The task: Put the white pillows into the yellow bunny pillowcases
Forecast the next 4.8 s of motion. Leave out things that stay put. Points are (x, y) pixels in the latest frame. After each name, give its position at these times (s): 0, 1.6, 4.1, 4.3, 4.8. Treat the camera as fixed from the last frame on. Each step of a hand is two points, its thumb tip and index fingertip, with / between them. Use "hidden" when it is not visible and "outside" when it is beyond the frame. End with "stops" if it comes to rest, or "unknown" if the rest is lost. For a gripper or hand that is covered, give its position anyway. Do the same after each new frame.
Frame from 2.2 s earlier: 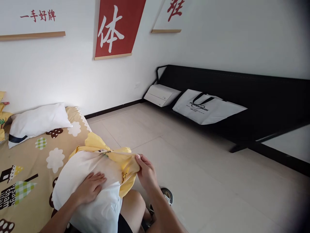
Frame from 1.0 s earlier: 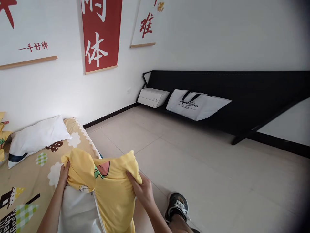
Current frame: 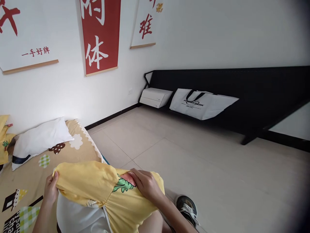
white pillow: (81, 217) hidden hidden (73, 214) (76, 204)
yellow bunny pillowcase: (111, 191) (124, 192) (111, 168) (117, 185) (117, 180)
right hand: (130, 171)/(133, 182) (154, 177)/(143, 173) (101, 127)/(99, 142) (82, 137)/(84, 148) (86, 129)/(90, 137)

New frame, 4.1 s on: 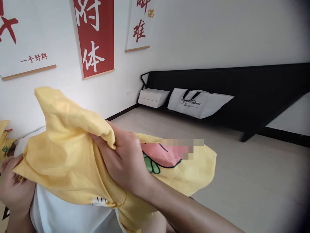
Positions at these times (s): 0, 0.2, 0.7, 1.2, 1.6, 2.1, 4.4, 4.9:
white pillow: hidden (72, 217) (75, 208) (76, 214) (80, 200) hidden (85, 211) (88, 198)
yellow bunny pillowcase: (104, 168) (113, 185) (113, 181) (118, 187) (120, 184) (125, 184) hidden (40, 166)
right hand: (94, 130)/(93, 144) (78, 140)/(81, 150) (82, 132)/(87, 140) (84, 140)/(86, 147) (91, 138)/(95, 147) (107, 130)/(115, 142) (94, 183)/(93, 183) (82, 148)/(81, 149)

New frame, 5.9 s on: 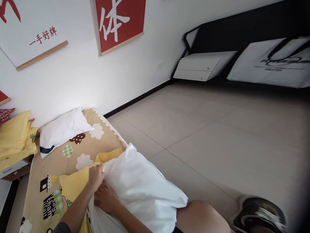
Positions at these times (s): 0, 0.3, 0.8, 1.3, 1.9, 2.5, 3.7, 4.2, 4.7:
white pillow: (138, 191) (136, 192) (137, 197) (138, 205) (128, 199) (134, 209) (110, 199) (103, 204) (95, 210)
yellow bunny pillowcase: (77, 184) (77, 185) (99, 168) (108, 167) (75, 186) (112, 169) (112, 169) (106, 174) (107, 175)
left hand: (99, 171)/(100, 169) (99, 173)/(100, 175) (93, 166)/(95, 164) (105, 170)/(107, 169) (102, 177)/(106, 175) (122, 188)/(120, 188) (115, 219)/(118, 190) unknown
right hand: (94, 203)/(92, 189) (108, 183)/(106, 176) unknown

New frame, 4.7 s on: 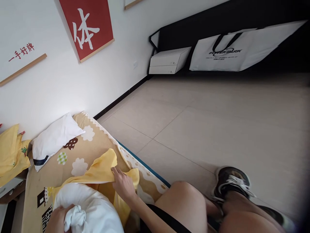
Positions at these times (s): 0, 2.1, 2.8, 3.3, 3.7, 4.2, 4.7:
white pillow: (88, 210) hidden (97, 201) (95, 194) (87, 188) (65, 176) (92, 189)
yellow bunny pillowcase: (99, 175) (71, 207) (74, 219) (80, 215) (70, 211) (58, 126) (82, 162)
right hand: (120, 182)/(112, 175) (95, 168)/(91, 169) (91, 164)/(93, 166) (113, 163)/(108, 160) (96, 155)/(94, 151) (70, 129)/(58, 129) (100, 162)/(98, 157)

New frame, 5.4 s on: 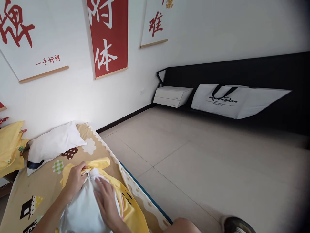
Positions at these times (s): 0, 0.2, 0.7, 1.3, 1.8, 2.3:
white pillow: (90, 207) (90, 207) (85, 207) (89, 198) (97, 203) hidden
yellow bunny pillowcase: (114, 188) (110, 189) (114, 192) (110, 183) (108, 181) (104, 187)
left hand: (84, 173)/(86, 173) (75, 172)/(81, 168) (77, 163)/(79, 163) (63, 166)/(67, 161) (71, 167)/(74, 167) (61, 169)/(69, 158)
right hand: (96, 193)/(93, 179) (78, 200)/(75, 187) (92, 188)/(85, 173) (99, 171)/(96, 168) (70, 188)/(67, 184) unknown

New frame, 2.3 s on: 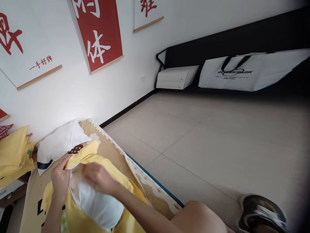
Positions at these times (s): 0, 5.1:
yellow bunny pillowcase: (107, 178) (92, 212)

